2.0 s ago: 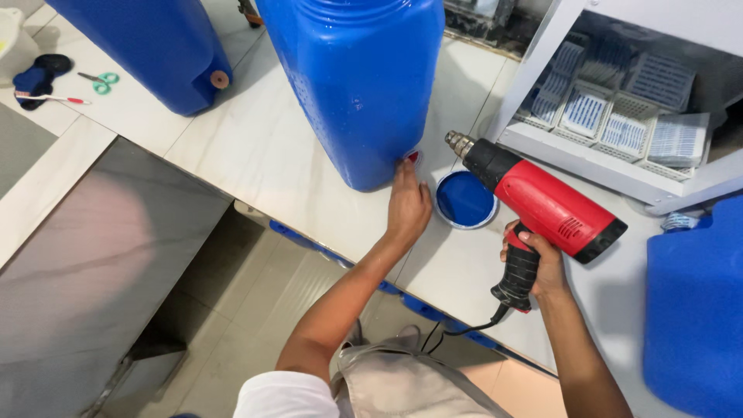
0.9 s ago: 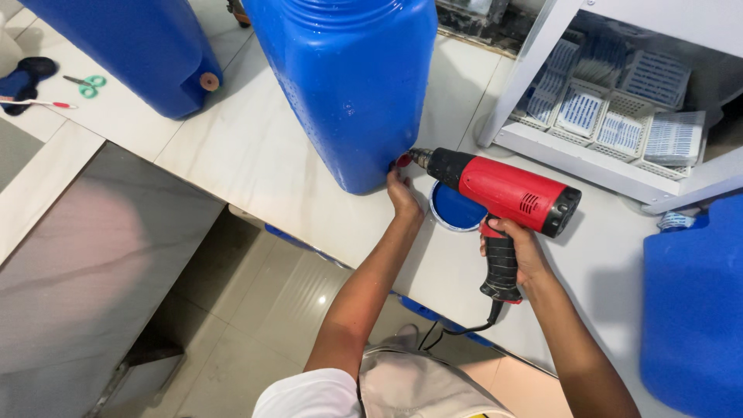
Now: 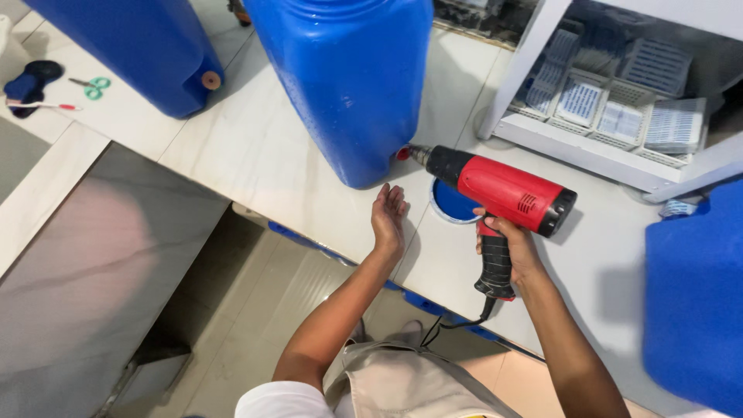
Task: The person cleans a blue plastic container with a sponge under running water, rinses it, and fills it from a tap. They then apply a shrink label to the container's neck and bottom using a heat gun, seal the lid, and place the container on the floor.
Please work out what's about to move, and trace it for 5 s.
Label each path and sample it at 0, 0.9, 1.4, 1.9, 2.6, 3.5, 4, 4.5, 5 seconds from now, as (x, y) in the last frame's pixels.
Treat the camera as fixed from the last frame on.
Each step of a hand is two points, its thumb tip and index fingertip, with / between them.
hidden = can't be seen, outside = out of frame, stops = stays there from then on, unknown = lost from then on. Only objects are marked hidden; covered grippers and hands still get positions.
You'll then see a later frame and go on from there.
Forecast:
red and black heat gun: (499, 194) (728, 244) (690, 241) (421, 202) (290, 134) (298, 130) (287, 123) (280, 121) (265, 108)
small printed shrink sleeve: hidden (583, 87) (550, 105) (302, 169) (225, 93) (236, 85) (259, 96) (255, 102) (257, 103)
left hand: (379, 197)/(387, 185) (584, 97)/(587, 91) (549, 109)/(539, 87) (298, 169)/(300, 169) (245, 112)/(238, 99) (241, 108)/(241, 87) (270, 110)/(270, 105) (240, 104)/(254, 102) (241, 102)/(258, 96)
right hand: (488, 221)/(477, 211) (672, 271)/(661, 231) (639, 279)/(626, 230) (420, 238)/(416, 223) (298, 171)/(304, 156) (305, 169)/(309, 157) (297, 159)/(300, 156) (291, 154)/(296, 157) (278, 138)/(283, 141)

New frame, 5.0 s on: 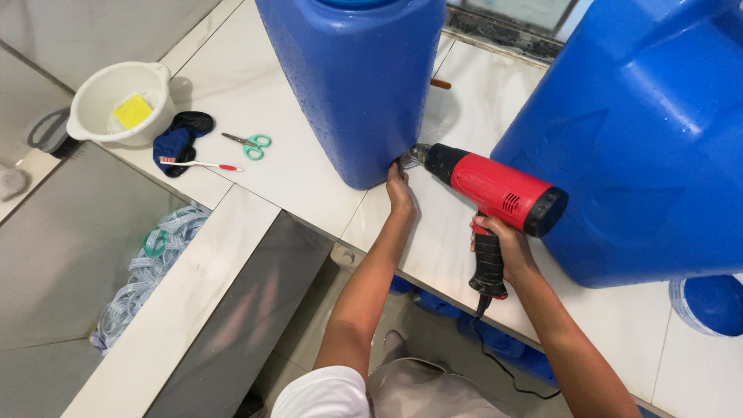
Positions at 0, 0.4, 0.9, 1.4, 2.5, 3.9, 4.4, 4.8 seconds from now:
red and black heat gun: (493, 194) (494, 199) (492, 211) outside hidden outside stops
round blue container lid: (358, 3) (358, 3) (358, 3) outside hidden hidden hidden hidden
left hand: (391, 160)/(400, 152) (394, 161)/(402, 157) (300, 55)/(280, 32) outside (499, 106)/(480, 76) (559, 177)/(567, 157) outside outside
right hand: (480, 219)/(475, 219) (482, 221)/(477, 222) (472, 228)/(469, 223) (657, 353)/(649, 308) unknown

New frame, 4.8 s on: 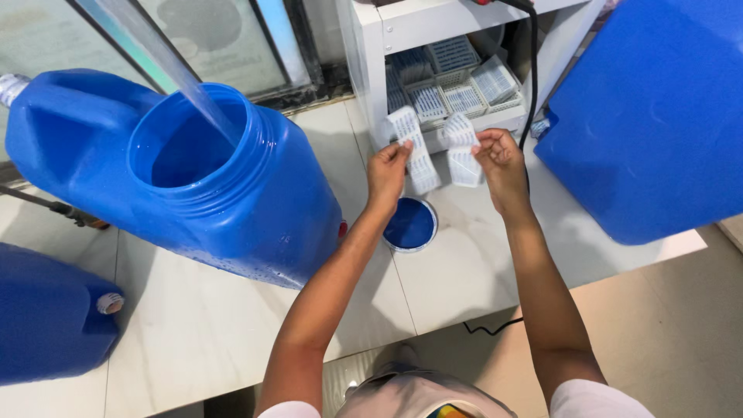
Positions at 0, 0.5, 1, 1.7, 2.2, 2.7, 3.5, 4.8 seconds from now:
round blue container lid: hidden hidden hidden outside outside (181, 287) (179, 326) (190, 359)
large printed shrink band: (462, 151) (480, 193) (397, 286) outside (21, 227) (182, 262) (183, 332) (175, 366)
large printed shrink band: (413, 149) (414, 103) hidden hidden hidden hidden hidden hidden
left hand: (411, 144)/(419, 149) (411, 78)/(393, 73) (379, 222)/(384, 194) outside outside (162, 273)/(177, 273) (148, 341)/(159, 328) (152, 397)/(167, 378)
right hand: (471, 145)/(476, 132) (494, 201)/(491, 178) (401, 314)/(391, 299) outside outside (182, 249)/(188, 217) (230, 318)/(210, 311) (207, 311)/(200, 293)

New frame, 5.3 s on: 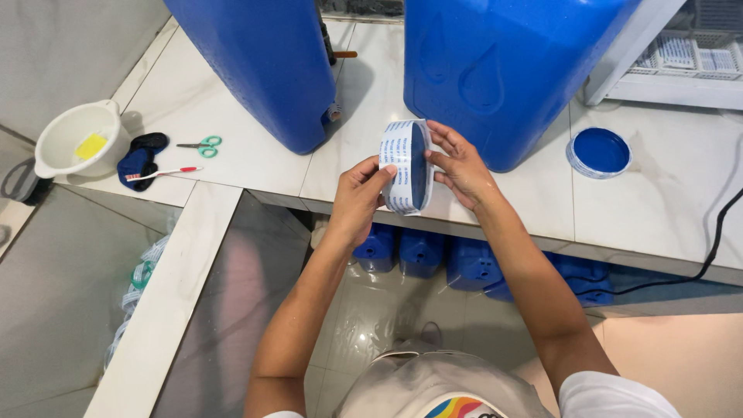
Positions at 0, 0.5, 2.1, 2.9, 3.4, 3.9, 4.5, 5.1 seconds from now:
red and black heat gun: hidden hidden outside (653, 63) (604, 160) (538, 192) (559, 184) (567, 157)
round blue container lid: (411, 166) (421, 167) (461, 140) (457, 121) (423, 121) (388, 142) (394, 151) (415, 161)
large printed shrink band: (401, 166) (412, 166) (455, 144) (456, 121) (422, 120) (387, 139) (373, 176) (398, 170)
left hand: (391, 167)/(402, 160) (407, 168)/(417, 162) (444, 139)/(448, 134) (443, 112)/(450, 110) (409, 111)/(416, 110) (372, 134)/(379, 135) (356, 165)/(354, 151) (384, 172)/(386, 155)
right hand: (427, 153)/(424, 133) (435, 161)/(425, 148) (535, 30)/(534, 14) unknown

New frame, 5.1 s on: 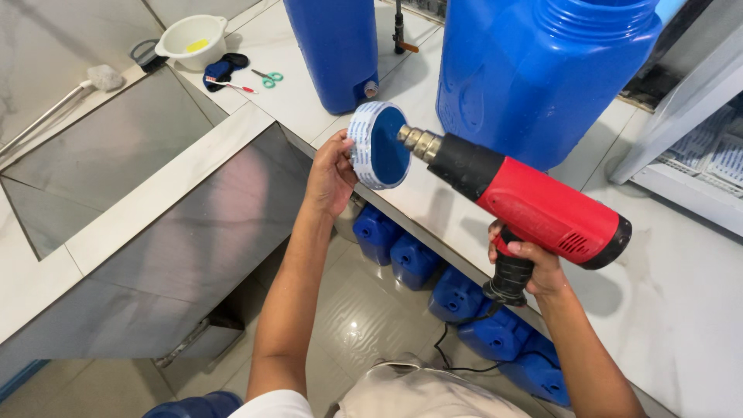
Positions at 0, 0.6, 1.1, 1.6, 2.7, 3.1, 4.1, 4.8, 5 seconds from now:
red and black heat gun: (528, 207) (510, 247) (528, 230) (487, 168) (531, 135) (529, 133) outside outside (695, 257)
round blue container lid: (382, 145) (367, 136) (356, 113) (343, 97) outside outside hidden hidden outside
large printed shrink band: (363, 145) (372, 123) (359, 112) (336, 61) outside outside hidden hidden outside
small printed shrink sleeve: hidden hidden hidden hidden hidden hidden (716, 166) (659, 211) (549, 183)
left hand: (347, 140)/(361, 129) (341, 125)/(359, 121) (377, 133)/(368, 122) (358, 145)/(370, 130) outside outside (728, 201)/(724, 194) (660, 203)/(670, 203) (546, 178)/(546, 176)
right hand: (513, 248)/(499, 232) (492, 283)/(500, 266) (500, 267)/(499, 256) (465, 203)/(463, 187) (471, 162)/(480, 130) (472, 162)/(483, 128) outside outside/(732, 352) (636, 284)/(628, 255)

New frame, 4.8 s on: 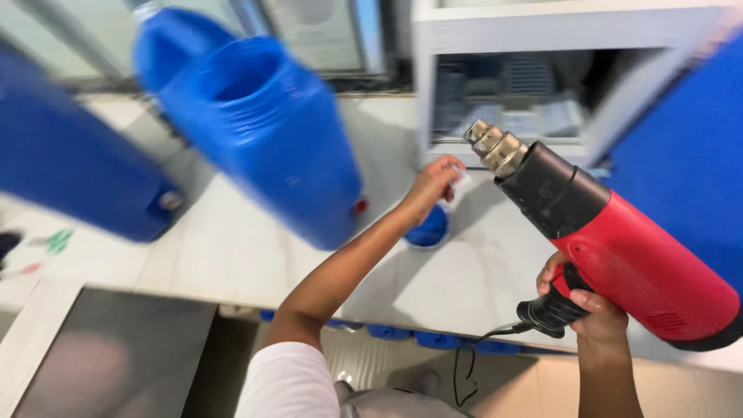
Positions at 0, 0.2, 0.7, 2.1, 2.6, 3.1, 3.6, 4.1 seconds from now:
red and black heat gun: (618, 253) (485, 219) (196, 120) outside outside outside outside outside
small printed shrink sleeve: (460, 179) (362, 212) outside outside outside outside outside outside
left hand: (456, 172)/(463, 169) (356, 210)/(357, 207) outside outside outside outside outside outside
right hand: (576, 295)/(553, 274) (460, 271)/(446, 244) (198, 178)/(192, 158) (67, 18)/(81, 14) outside/(75, 12) outside/(52, 3) outside outside

